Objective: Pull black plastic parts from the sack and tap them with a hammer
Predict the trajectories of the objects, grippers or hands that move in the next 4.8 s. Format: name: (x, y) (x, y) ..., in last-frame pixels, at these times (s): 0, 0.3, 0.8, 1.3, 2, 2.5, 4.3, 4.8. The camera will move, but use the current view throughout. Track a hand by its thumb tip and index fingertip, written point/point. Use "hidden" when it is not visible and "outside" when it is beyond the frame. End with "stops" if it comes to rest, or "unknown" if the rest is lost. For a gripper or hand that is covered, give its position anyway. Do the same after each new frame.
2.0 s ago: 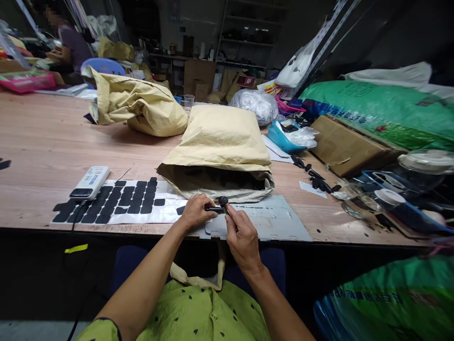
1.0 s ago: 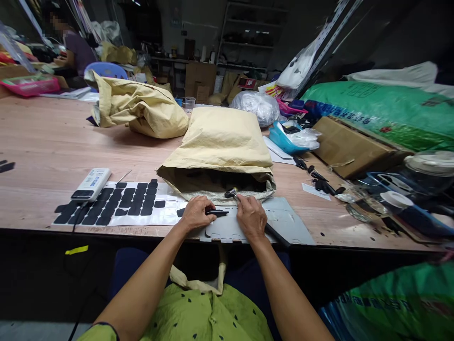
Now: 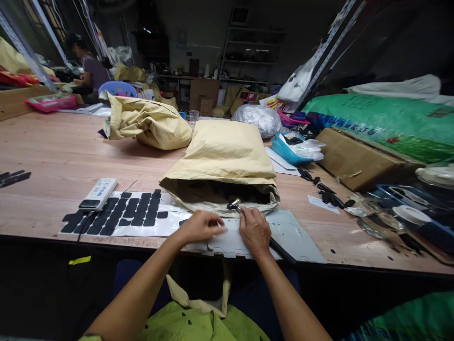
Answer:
right hand: (243, 214)/(241, 207) (243, 213)/(241, 207) (243, 214)/(241, 207) (240, 219)/(235, 209) (236, 223)/(231, 212) (247, 211)/(243, 203) stops

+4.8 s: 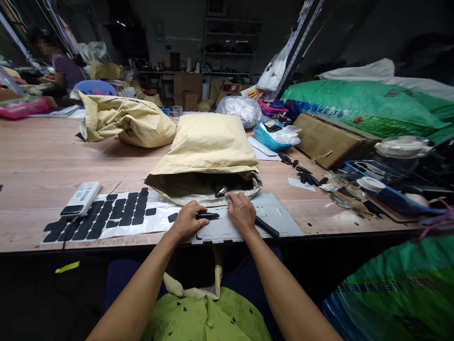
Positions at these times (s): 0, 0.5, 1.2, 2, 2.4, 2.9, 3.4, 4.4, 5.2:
small hammer with black handle: (228, 196) (220, 215) (222, 215) (233, 198) (232, 198) (233, 199) (234, 198) (215, 212) (220, 210)
black plastic part: (208, 216) (206, 216) (208, 216) (204, 263) hidden hidden hidden hidden hidden
left hand: (207, 221)/(208, 213) (206, 219)/(208, 214) (206, 220)/(207, 215) (202, 270)/(203, 261) (199, 259)/(200, 262) (205, 187)/(207, 189) unknown
right hand: (231, 201)/(227, 195) (222, 220)/(217, 210) (226, 218)/(220, 209) (236, 203)/(233, 196) (237, 204)/(234, 196) (236, 204)/(233, 196) (237, 203)/(234, 195) (217, 215)/(212, 206) (223, 213)/(217, 203)

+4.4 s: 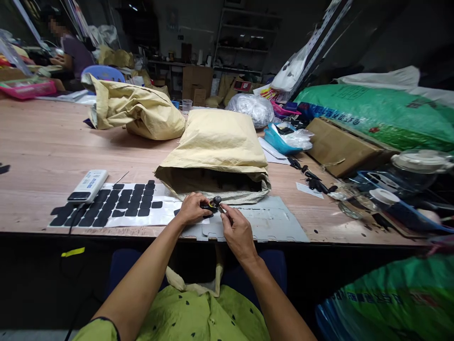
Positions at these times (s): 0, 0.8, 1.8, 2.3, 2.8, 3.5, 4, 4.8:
small hammer with black handle: (222, 209) (227, 208) (235, 196) (235, 197) (236, 196) (233, 202) (222, 207) (230, 203)
black plastic part: (209, 207) (210, 207) (206, 257) hidden hidden hidden hidden hidden
left hand: (210, 212)/(211, 206) (211, 211)/(212, 206) (203, 263)/(208, 255) unknown
right hand: (225, 213)/(219, 203) (231, 212)/(225, 201) (238, 201)/(235, 194) (238, 201)/(235, 194) (238, 201)/(235, 194) (236, 208)/(230, 199) (227, 210)/(219, 200) (233, 207)/(228, 198)

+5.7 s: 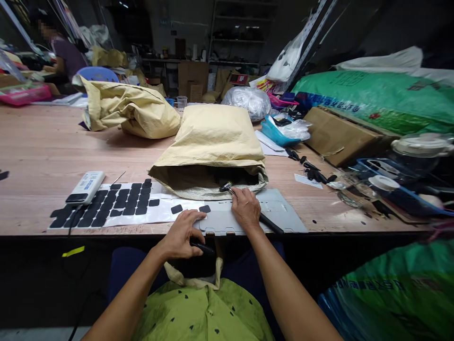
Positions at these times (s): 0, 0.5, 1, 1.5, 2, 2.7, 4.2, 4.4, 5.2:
small hammer with black handle: (232, 191) (232, 191) (232, 191) (232, 191) (217, 196) (222, 196) (228, 192) stops
left hand: (199, 254)/(204, 246) (194, 177)/(192, 176) (194, 176)/(191, 177) (203, 203)/(204, 198) stops
right hand: (235, 196)/(232, 189) (235, 196)/(232, 189) (235, 196)/(232, 189) (235, 196)/(232, 189) (221, 200)/(215, 192) (224, 200)/(219, 193) (231, 197)/(228, 190) stops

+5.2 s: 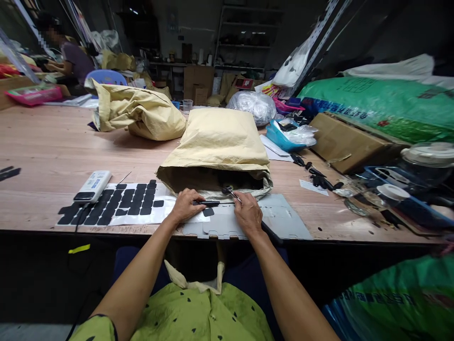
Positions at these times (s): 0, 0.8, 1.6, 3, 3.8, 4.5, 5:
small hammer with black handle: (235, 196) (222, 198) (232, 194) (232, 193) (222, 198) (219, 203) (231, 194)
right hand: (237, 199)/(233, 192) (225, 203)/(219, 195) (235, 198)/(232, 192) (235, 198)/(232, 192) (226, 202)/(220, 194) (223, 205)/(218, 198) (234, 197)/(230, 192)

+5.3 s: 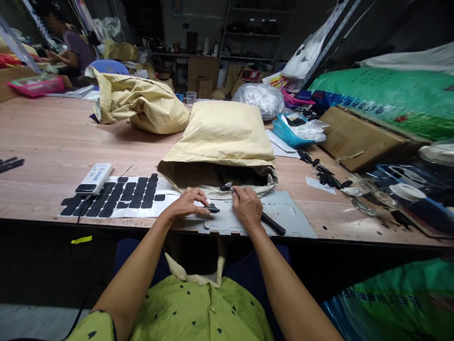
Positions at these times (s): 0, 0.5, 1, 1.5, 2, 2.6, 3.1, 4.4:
small hammer with black handle: (233, 189) (234, 190) (233, 190) (234, 191) (214, 197) (228, 188) stops
left hand: (210, 215)/(211, 210) (222, 184)/(220, 186) unknown
right hand: (236, 193)/(233, 188) (236, 193)/(233, 188) (236, 193)/(233, 187) (236, 193)/(232, 188) (219, 198)/(213, 191) (230, 192)/(225, 186) (233, 193)/(230, 188) (233, 193)/(231, 187)

